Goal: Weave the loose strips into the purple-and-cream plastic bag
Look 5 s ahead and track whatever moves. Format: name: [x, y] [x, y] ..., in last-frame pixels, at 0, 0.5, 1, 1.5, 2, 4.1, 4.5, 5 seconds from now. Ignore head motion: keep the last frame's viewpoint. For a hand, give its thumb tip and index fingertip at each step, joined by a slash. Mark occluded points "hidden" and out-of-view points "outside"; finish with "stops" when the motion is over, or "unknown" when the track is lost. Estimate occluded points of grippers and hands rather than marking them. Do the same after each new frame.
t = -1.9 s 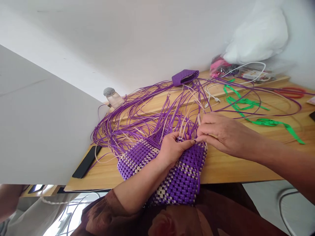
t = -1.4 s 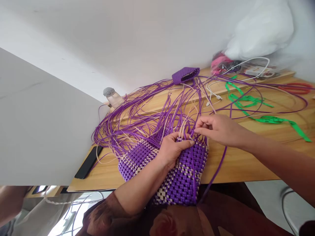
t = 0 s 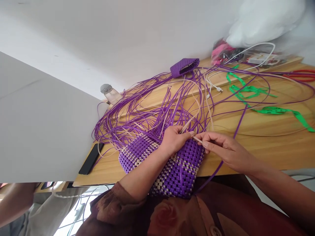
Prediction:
left hand: [195, 133]/[189, 138] [198, 134]/[189, 139] [197, 130]/[193, 135] [197, 137]/[193, 137] [196, 133]/[193, 136] [199, 139]/[193, 137] [200, 141]/[195, 135] [197, 135]/[190, 133]
right hand: [201, 142]/[209, 152] [185, 165]/[182, 167] [193, 129]/[196, 127] [196, 121]/[203, 125] [189, 132]/[194, 130] [187, 124]/[190, 128] [179, 131]/[180, 137] [177, 125]/[177, 130]

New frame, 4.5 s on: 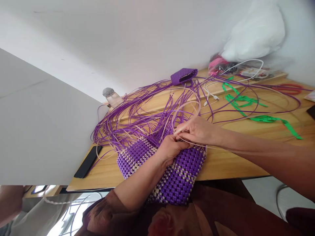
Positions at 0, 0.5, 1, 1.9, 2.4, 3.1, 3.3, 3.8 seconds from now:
left hand: [199, 145]/[194, 139] [196, 139]/[189, 137] [194, 139]/[187, 138] [191, 137]/[184, 139] [192, 138]/[184, 140] [187, 134]/[185, 140] [174, 126]/[184, 133] [188, 139]/[186, 138]
right hand: [179, 135]/[180, 140] [177, 129]/[177, 134] [170, 119]/[165, 121] [192, 155]/[197, 161] [190, 148]/[195, 156] [204, 108]/[212, 115] [196, 119]/[203, 125] [209, 88]/[197, 97]

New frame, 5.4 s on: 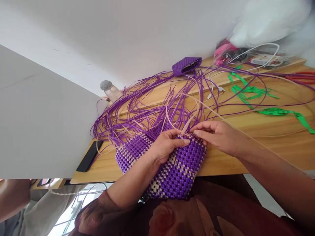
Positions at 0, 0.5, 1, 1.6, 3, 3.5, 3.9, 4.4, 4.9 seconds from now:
left hand: [193, 143]/[188, 137] [196, 136]/[190, 137] [197, 137]/[192, 139] [196, 137]/[190, 138] [193, 137]/[188, 135] [190, 137]/[190, 135] [193, 138]/[188, 132] [193, 140]/[187, 132] [193, 142]/[189, 134]
right hand: [193, 133]/[190, 134] [188, 134]/[198, 136] [186, 134]/[198, 137] [189, 134]/[198, 137] [196, 142]/[193, 142] [190, 142]/[198, 142] [190, 143]/[198, 142] [191, 140]/[199, 144] [191, 143]/[200, 144]

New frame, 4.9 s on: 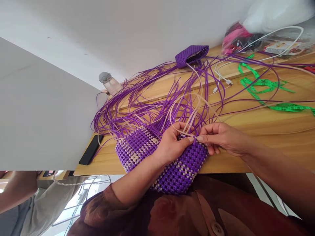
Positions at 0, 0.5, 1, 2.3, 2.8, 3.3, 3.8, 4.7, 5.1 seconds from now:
left hand: [196, 139]/[192, 130] [197, 140]/[188, 128] [198, 141]/[192, 132] [195, 138]/[189, 132] [193, 135]/[188, 132] [194, 134]/[188, 135] [197, 135]/[190, 136] [199, 136]/[193, 136] [188, 138]/[186, 135]
right hand: [194, 140]/[204, 141] [192, 132]/[194, 133] [177, 131]/[175, 136] [193, 144]/[193, 144] [193, 147]/[195, 147] [191, 142]/[192, 143] [192, 135]/[196, 141] [193, 106]/[198, 112] [193, 121]/[194, 130]

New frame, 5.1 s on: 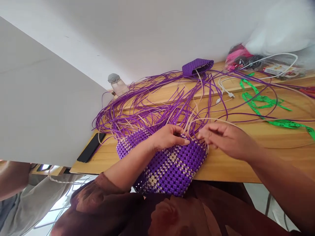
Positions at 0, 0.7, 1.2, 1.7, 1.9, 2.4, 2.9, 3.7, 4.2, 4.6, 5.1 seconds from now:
purple-and-cream woven bag with loose strips: [163, 161] [172, 163] stops
left hand: [193, 143]/[191, 140] [208, 138]/[199, 132] [210, 139]/[196, 136] [212, 138]/[201, 136] [214, 140]/[203, 136] [211, 139]/[206, 133] [211, 138]/[202, 134] [211, 139]/[202, 134] [207, 137]/[198, 135] [205, 137]/[195, 134] [206, 141]/[197, 136]
right hand: [199, 127]/[198, 136] [205, 125]/[199, 124] [212, 129]/[204, 127] [210, 130]/[200, 133] [206, 126]/[196, 127] [198, 129]/[190, 130] [198, 126]/[193, 126] [200, 128]/[193, 128] [201, 122]/[192, 121] [204, 123]/[202, 125] [198, 121]/[200, 125]

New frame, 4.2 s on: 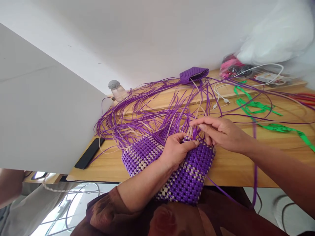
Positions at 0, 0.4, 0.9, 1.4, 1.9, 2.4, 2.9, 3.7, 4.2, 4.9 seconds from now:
left hand: [205, 142]/[196, 139] [203, 141]/[194, 139] [204, 146]/[196, 140] [203, 141]/[195, 139] [200, 138]/[194, 142] [198, 139]/[192, 144] [199, 140]/[192, 144] [203, 138]/[193, 143] [201, 140]/[191, 142] [202, 141]/[193, 141]
right hand: [198, 127]/[191, 126] [201, 128]/[200, 130] [196, 126]/[198, 130] [203, 140]/[205, 143] [199, 142]/[199, 143] [197, 144]/[201, 147] [198, 163]/[193, 157] [194, 132]/[203, 134] unknown

